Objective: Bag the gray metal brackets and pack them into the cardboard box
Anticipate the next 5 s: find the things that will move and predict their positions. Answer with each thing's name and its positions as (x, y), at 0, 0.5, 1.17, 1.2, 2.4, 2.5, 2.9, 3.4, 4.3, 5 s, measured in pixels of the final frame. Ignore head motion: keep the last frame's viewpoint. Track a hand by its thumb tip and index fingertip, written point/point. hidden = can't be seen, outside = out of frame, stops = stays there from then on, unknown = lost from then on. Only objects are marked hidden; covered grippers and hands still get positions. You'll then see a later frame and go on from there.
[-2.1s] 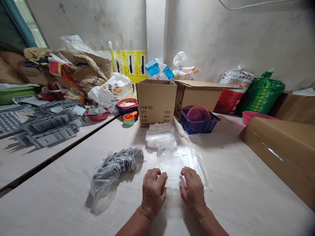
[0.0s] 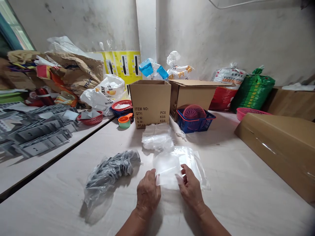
left hand: (156, 177)/(157, 171) (156, 178)/(158, 172) (161, 184)/(165, 179) (162, 184)/(166, 180) (163, 184)/(167, 189) (163, 184)/(168, 188) (158, 180)/(163, 175) (155, 177)/(157, 173) (160, 180)/(166, 180) (164, 182)/(167, 176)
right hand: (180, 176)/(180, 166) (182, 177)/(179, 167) (186, 174)/(181, 168) (186, 174)/(181, 168) (188, 173)/(185, 165) (187, 174)/(185, 165) (178, 180)/(180, 164) (174, 195)/(166, 192) (182, 180)/(173, 174) (180, 180)/(173, 175)

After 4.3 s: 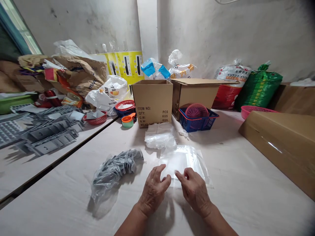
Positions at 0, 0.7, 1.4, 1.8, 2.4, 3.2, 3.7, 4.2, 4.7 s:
left hand: (163, 178)/(169, 178) (166, 179)/(169, 173) (166, 181)/(172, 179) (166, 179)/(171, 176) (164, 176)/(169, 171) (163, 176)/(167, 171) (162, 176)/(165, 173) (160, 183)/(166, 175) (160, 184)/(166, 178)

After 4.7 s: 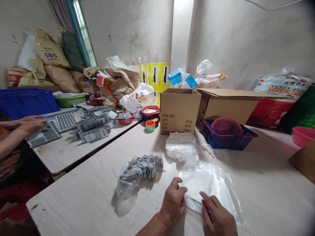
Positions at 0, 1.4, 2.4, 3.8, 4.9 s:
small clear plastic bag: (194, 186) (195, 185) (198, 184) (202, 184) (200, 183)
left hand: (180, 198)/(187, 194) (181, 192)/(188, 191) (184, 190)/(190, 183) (191, 200)/(197, 193) (193, 199)/(198, 189)
right hand: (204, 204)/(200, 193) (205, 202)/(201, 194) (210, 202)/(203, 190) (217, 200)/(210, 188) (212, 202)/(207, 196)

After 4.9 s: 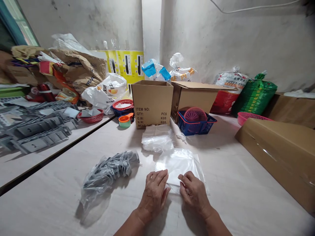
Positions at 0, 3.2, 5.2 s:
small clear plastic bag: (173, 170) hidden (173, 180)
gray metal bracket: hidden (54, 160) (170, 183)
left hand: (167, 187)/(171, 177) (51, 167)/(52, 172) unknown

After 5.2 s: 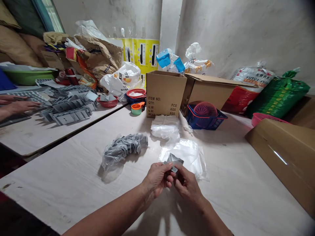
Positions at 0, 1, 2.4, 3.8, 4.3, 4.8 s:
small clear plastic bag: (177, 161) (177, 165) (173, 179) (175, 175) (175, 176) (176, 178)
gray metal bracket: (174, 163) (179, 165) (172, 175) (175, 177) (175, 179) (175, 181)
right hand: (176, 176)/(173, 169) (183, 169)/(182, 170) (180, 176)/(179, 172) (187, 169)/(187, 171) (188, 176)/(185, 164) (186, 170)/(184, 171)

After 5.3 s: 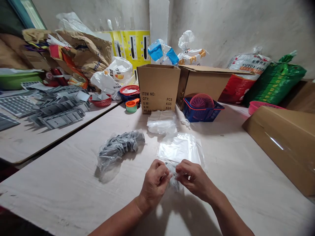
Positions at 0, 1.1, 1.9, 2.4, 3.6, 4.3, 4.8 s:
small clear plastic bag: (174, 177) (169, 171) (173, 171) (169, 169) (135, 146) hidden hidden
gray metal bracket: (174, 180) (169, 171) (173, 168) (169, 168) (135, 146) hidden hidden
left hand: (169, 175)/(168, 177) (167, 181)/(169, 183) (168, 173)/(169, 168) (167, 178)/(172, 169) (133, 135)/(133, 135) (134, 137)/(132, 132) (166, 144)/(163, 140)
right hand: (182, 176)/(179, 178) (179, 180)/(172, 184) (180, 176)/(176, 175) (178, 172)/(173, 175) (135, 151)/(138, 145) (143, 157)/(142, 145) (182, 156)/(180, 152)

